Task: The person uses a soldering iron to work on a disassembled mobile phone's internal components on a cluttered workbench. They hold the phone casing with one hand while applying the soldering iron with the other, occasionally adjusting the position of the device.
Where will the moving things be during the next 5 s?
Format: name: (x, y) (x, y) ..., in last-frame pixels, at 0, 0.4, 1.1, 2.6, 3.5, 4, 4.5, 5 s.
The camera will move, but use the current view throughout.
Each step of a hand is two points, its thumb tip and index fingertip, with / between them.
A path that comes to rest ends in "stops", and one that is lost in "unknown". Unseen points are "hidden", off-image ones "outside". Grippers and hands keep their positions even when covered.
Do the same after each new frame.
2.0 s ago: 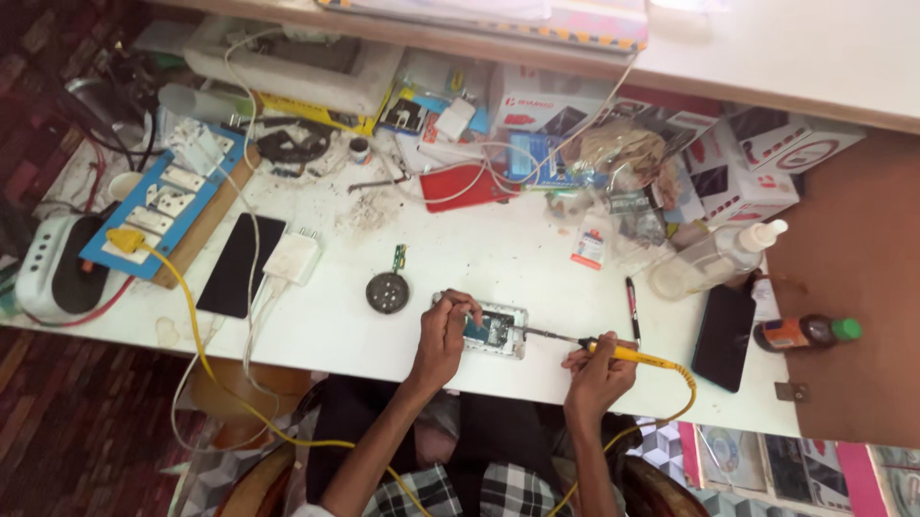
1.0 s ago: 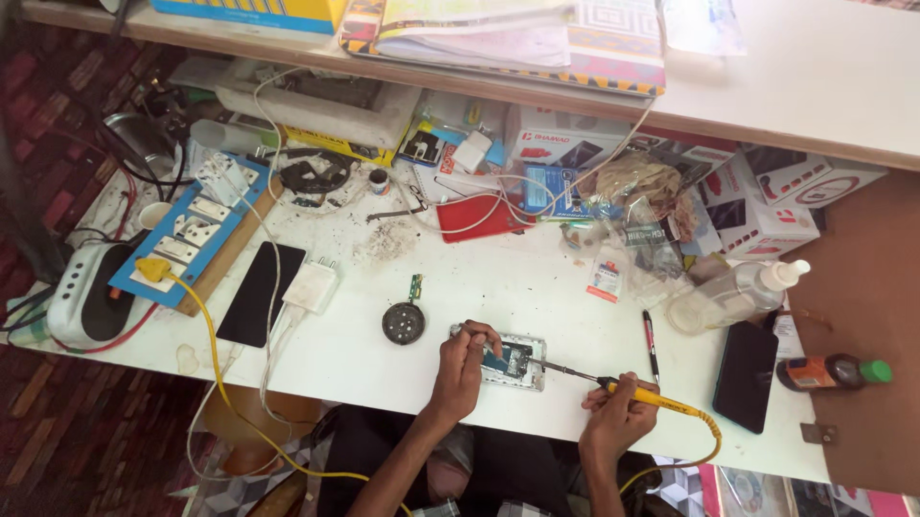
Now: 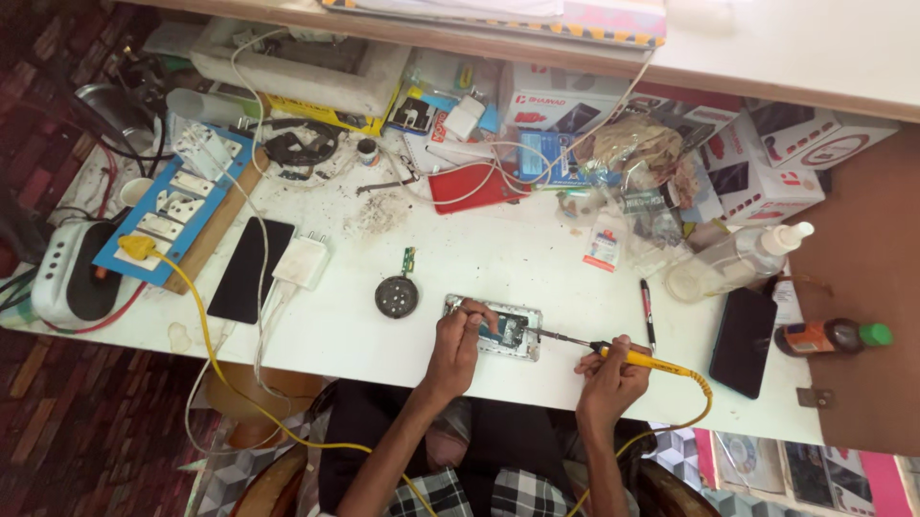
left hand: (478, 309)/(490, 322) (475, 304)/(487, 314) (473, 304)/(485, 315) (473, 306)/(489, 313) (472, 307)/(490, 318) (477, 306)/(488, 322) (471, 298)/(487, 313) (464, 317)/(442, 303)

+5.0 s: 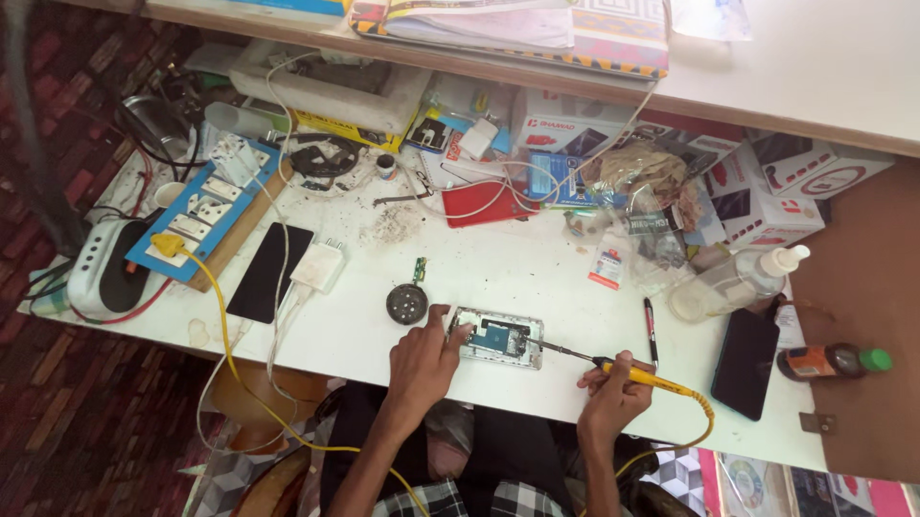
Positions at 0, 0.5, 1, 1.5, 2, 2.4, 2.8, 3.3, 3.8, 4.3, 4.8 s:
thin metal tweezers: (476, 316) (476, 317) (477, 317) (480, 322) (483, 322) (493, 323) (482, 320) (480, 317) (480, 315) (484, 318) (488, 328)
left hand: (468, 329)/(448, 315) (482, 347)/(452, 325) (478, 309)/(500, 305) (482, 300)/(494, 285) (485, 310)/(502, 311) (499, 323)/(514, 327) (482, 312)/(499, 315) (479, 310)/(496, 311) (478, 307)/(495, 310) (484, 314)/(500, 315) (496, 325)/(506, 334)

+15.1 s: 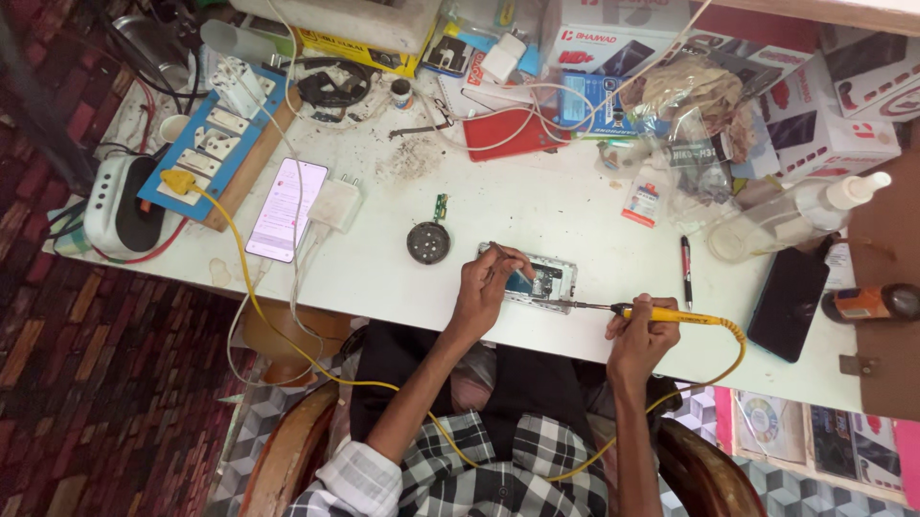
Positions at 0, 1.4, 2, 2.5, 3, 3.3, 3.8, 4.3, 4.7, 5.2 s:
right hand: (646, 295)/(640, 309) (646, 294)/(638, 308) (647, 292)/(639, 305) (645, 296)/(639, 312) (661, 297)/(651, 310) stops

